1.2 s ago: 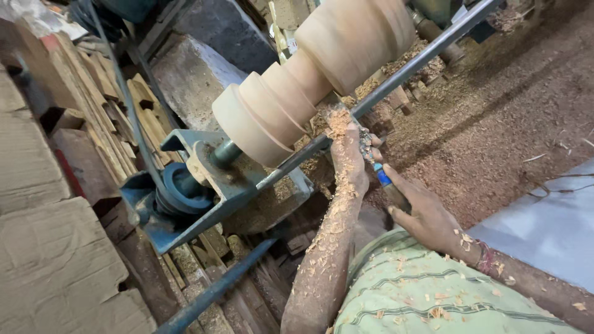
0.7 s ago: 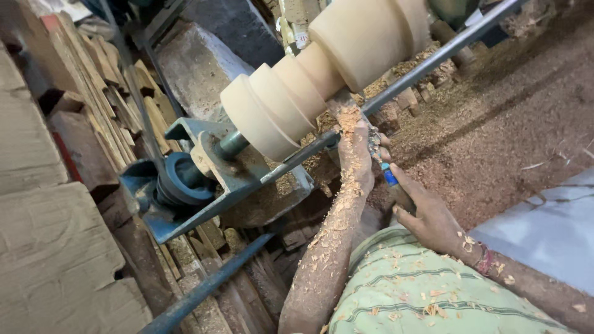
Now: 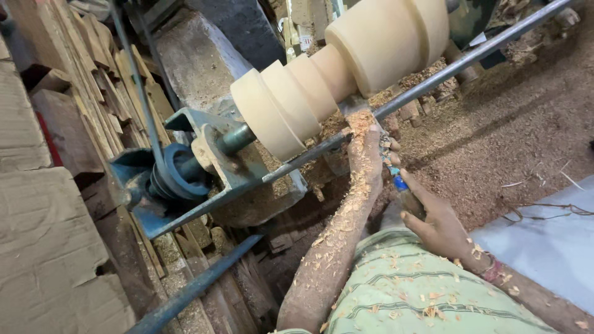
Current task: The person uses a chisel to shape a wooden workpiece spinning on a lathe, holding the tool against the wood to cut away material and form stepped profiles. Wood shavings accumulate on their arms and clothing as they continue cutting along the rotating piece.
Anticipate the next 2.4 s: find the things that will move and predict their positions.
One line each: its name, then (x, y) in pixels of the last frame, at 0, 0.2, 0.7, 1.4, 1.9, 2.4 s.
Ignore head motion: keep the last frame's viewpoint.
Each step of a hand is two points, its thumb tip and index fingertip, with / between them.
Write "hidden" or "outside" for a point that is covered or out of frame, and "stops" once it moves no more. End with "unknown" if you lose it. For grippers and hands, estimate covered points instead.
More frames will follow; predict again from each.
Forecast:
flat chisel with blue-collared handle: (388, 160) (390, 159) (384, 161) (385, 162) (385, 162) (434, 227)
left hand: (374, 126)/(384, 131) (375, 126)/(385, 131) (371, 128)/(381, 135) (370, 128)/(381, 135) (378, 135)/(386, 142) (376, 212)/(376, 210)
right hand: (404, 216)/(407, 171) (407, 216)/(409, 169) (399, 219)/(402, 173) (399, 217)/(402, 172) (408, 223)/(409, 177) (472, 268)/(467, 236)

